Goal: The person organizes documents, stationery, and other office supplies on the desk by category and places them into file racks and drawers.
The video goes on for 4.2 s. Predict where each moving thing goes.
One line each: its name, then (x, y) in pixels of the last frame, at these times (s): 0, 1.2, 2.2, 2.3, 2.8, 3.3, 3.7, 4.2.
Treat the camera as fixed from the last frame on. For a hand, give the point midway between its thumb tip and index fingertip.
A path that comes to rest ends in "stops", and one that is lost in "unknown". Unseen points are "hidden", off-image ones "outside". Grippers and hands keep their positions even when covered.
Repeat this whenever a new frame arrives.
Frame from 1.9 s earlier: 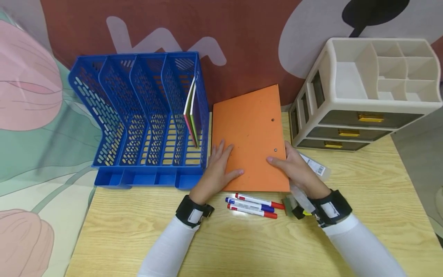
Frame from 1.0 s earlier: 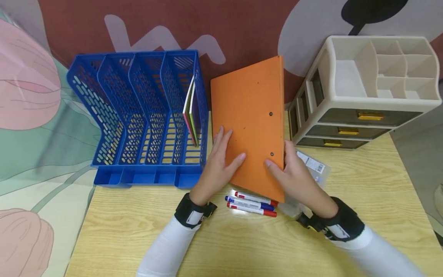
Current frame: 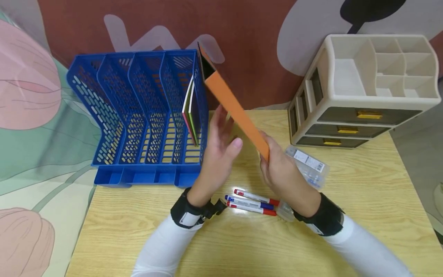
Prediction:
orange folder: (232, 106) (229, 114) (221, 106) (219, 104) (208, 97) (181, 93) (160, 103) (127, 113)
left hand: (232, 118) (222, 134) (204, 127) (201, 124) (186, 119) (161, 117) (138, 122) (110, 132)
right hand: (264, 145) (251, 159) (286, 161) (285, 163) (285, 170) (285, 172) (291, 169) (300, 166)

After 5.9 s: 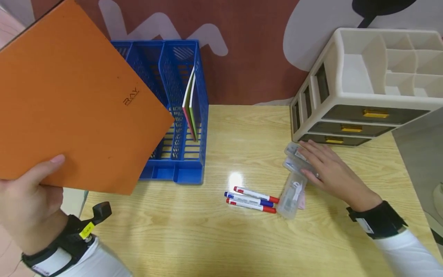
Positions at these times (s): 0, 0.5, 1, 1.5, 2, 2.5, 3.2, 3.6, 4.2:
orange folder: hidden (67, 98) (75, 87) (98, 77) (117, 81) (132, 87) (145, 94) (147, 94) (153, 93)
right hand: (302, 161) (301, 163) (300, 164) (298, 166) (303, 171) (306, 173) (310, 172) (314, 171) (319, 171)

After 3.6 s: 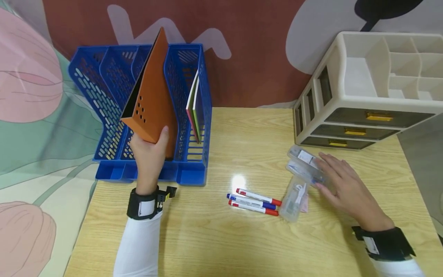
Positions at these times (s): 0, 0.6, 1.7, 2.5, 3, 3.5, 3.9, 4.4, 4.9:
red-capped white marker: (253, 208) (253, 208) (253, 208) (253, 208) (253, 208) (271, 213) (267, 210) (257, 202) (251, 189)
red-capped white marker: (258, 197) (258, 197) (258, 197) (258, 197) (258, 197) (264, 198) (260, 195) (251, 187) (246, 175)
blue-capped white marker: (251, 201) (251, 201) (251, 201) (251, 201) (251, 201) (260, 202) (257, 199) (251, 191) (247, 181)
clear plastic case with barcode label: (307, 158) (307, 158) (307, 158) (307, 158) (312, 160) (310, 158) (304, 157) (293, 154) (286, 151)
clear plastic case with blue contents: (305, 173) (305, 173) (305, 173) (305, 173) (304, 173) (300, 170) (295, 169) (290, 168) (288, 166)
clear plastic case with grey contents: (293, 199) (293, 199) (293, 199) (293, 199) (293, 199) (293, 197) (288, 197) (280, 194) (273, 190)
small pink eraser: (305, 204) (305, 204) (305, 204) (305, 204) (305, 204) (304, 204) (298, 202) (290, 199) (283, 194)
left hand: (161, 121) (171, 126) (148, 141) (218, 178) (255, 198) (263, 207) (257, 204) (250, 194) (246, 183)
right hand: (317, 173) (322, 174) (321, 176) (308, 187) (304, 189) (302, 191) (297, 189) (288, 186) (281, 183)

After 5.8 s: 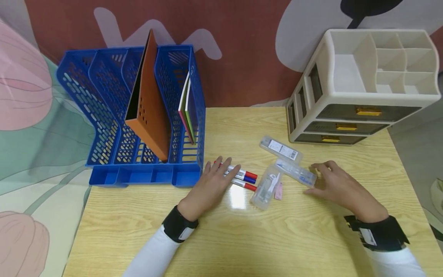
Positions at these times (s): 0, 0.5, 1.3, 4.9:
clear plastic case with blue contents: (296, 173) (288, 170) (283, 165) (283, 165)
smoky transparent drawer with gold handle: (368, 113) (368, 113) (368, 113) (378, 139)
left hand: (235, 174) (230, 177) (230, 188) (232, 188)
right hand: (310, 179) (304, 179) (319, 155) (391, 167)

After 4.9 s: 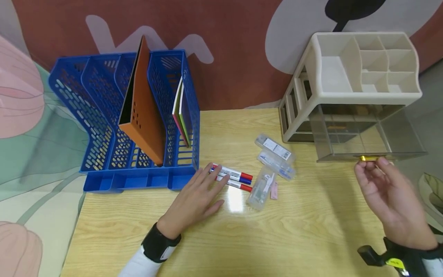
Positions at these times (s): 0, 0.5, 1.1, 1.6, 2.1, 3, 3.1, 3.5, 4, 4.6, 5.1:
red-capped white marker: (235, 184) (235, 184) (235, 184) (235, 184) (235, 184) (226, 180) (224, 179) (221, 180) (223, 172) (235, 161) (245, 158)
left hand: (228, 189) (231, 182) (232, 181) (231, 181) (226, 183) (218, 185) (216, 185) (214, 185) (214, 184) (215, 182) (221, 184)
right hand: (380, 163) (355, 170) (308, 171) (284, 163) (262, 169) (235, 184) (235, 184) (232, 182) (235, 178) (241, 165) (249, 162)

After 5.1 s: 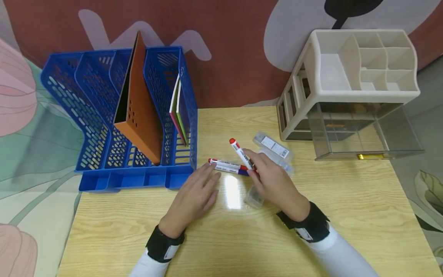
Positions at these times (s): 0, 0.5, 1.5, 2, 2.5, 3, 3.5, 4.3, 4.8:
red-capped white marker: (244, 157) (277, 150) (349, 138) (362, 133) (366, 128) (351, 124) (333, 127) (320, 132) (316, 133)
left hand: (219, 183) (232, 184) (222, 183) (222, 184) (222, 185) (224, 189) unknown
right hand: (247, 161) (280, 157) (357, 146) (371, 136) (373, 129) (356, 125) (334, 124) (324, 125) (329, 123)

